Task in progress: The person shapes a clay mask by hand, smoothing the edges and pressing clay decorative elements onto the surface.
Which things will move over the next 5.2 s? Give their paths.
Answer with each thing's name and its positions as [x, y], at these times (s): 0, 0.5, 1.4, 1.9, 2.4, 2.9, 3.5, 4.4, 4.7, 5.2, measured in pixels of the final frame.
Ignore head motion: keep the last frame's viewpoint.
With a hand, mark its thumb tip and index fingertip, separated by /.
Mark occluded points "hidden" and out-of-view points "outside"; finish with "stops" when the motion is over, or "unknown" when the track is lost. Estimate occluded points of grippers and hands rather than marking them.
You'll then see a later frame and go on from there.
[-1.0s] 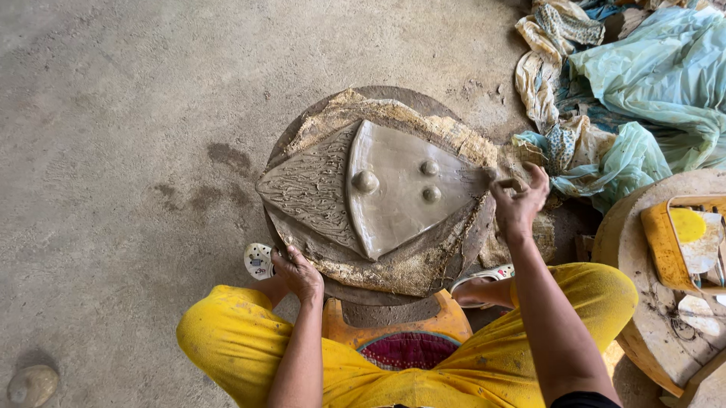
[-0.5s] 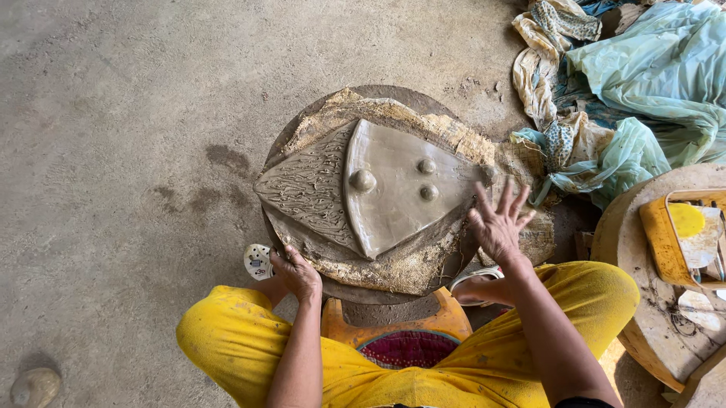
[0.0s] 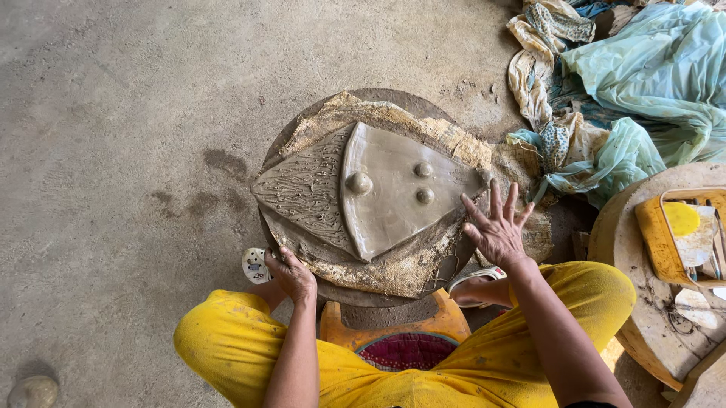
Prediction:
left hand: [282, 247]/[270, 248] [281, 246]/[268, 248] [281, 245]/[270, 247] [263, 237]/[245, 240] [273, 260]/[271, 271] [275, 260]/[274, 263] [278, 259]/[272, 259] stops
right hand: [467, 224]/[474, 189] [454, 199]/[467, 175] [442, 175]/[463, 162] [517, 200]/[518, 189] [499, 249]/[505, 227] [471, 273]/[473, 263] [431, 297]/[435, 274] [428, 292]/[452, 267] [432, 289]/[450, 267] [433, 290]/[444, 269]

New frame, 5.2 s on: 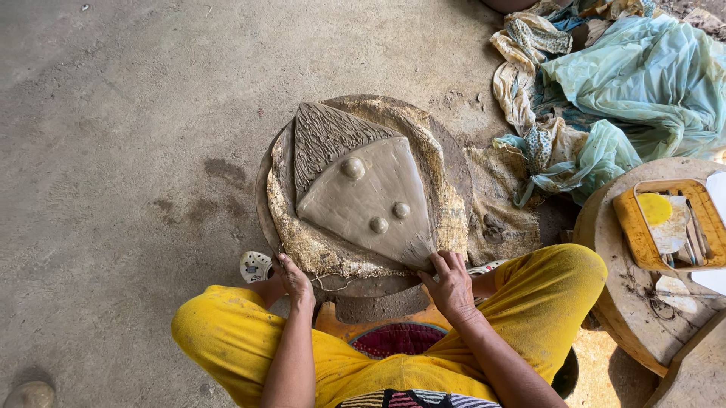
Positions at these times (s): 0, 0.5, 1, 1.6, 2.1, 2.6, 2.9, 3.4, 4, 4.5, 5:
left hand: [281, 254]/[276, 254] [283, 251]/[276, 252] [284, 252]/[275, 254] [286, 252]/[275, 256] [285, 253]/[275, 255] [287, 255]/[277, 257] [279, 258]/[276, 270] [281, 256]/[276, 258] [286, 256]/[281, 258] [287, 256]/[283, 261] [282, 256]/[273, 263]
right hand: [423, 275]/[432, 254] [420, 273]/[428, 255] [422, 265]/[440, 262] [423, 271]/[439, 246] [448, 279]/[427, 252] [437, 274]/[443, 250] [454, 271]/[457, 267] [439, 259]/[448, 246] [453, 277]/[431, 252] [465, 263]/[464, 259] [449, 248]/[459, 236]

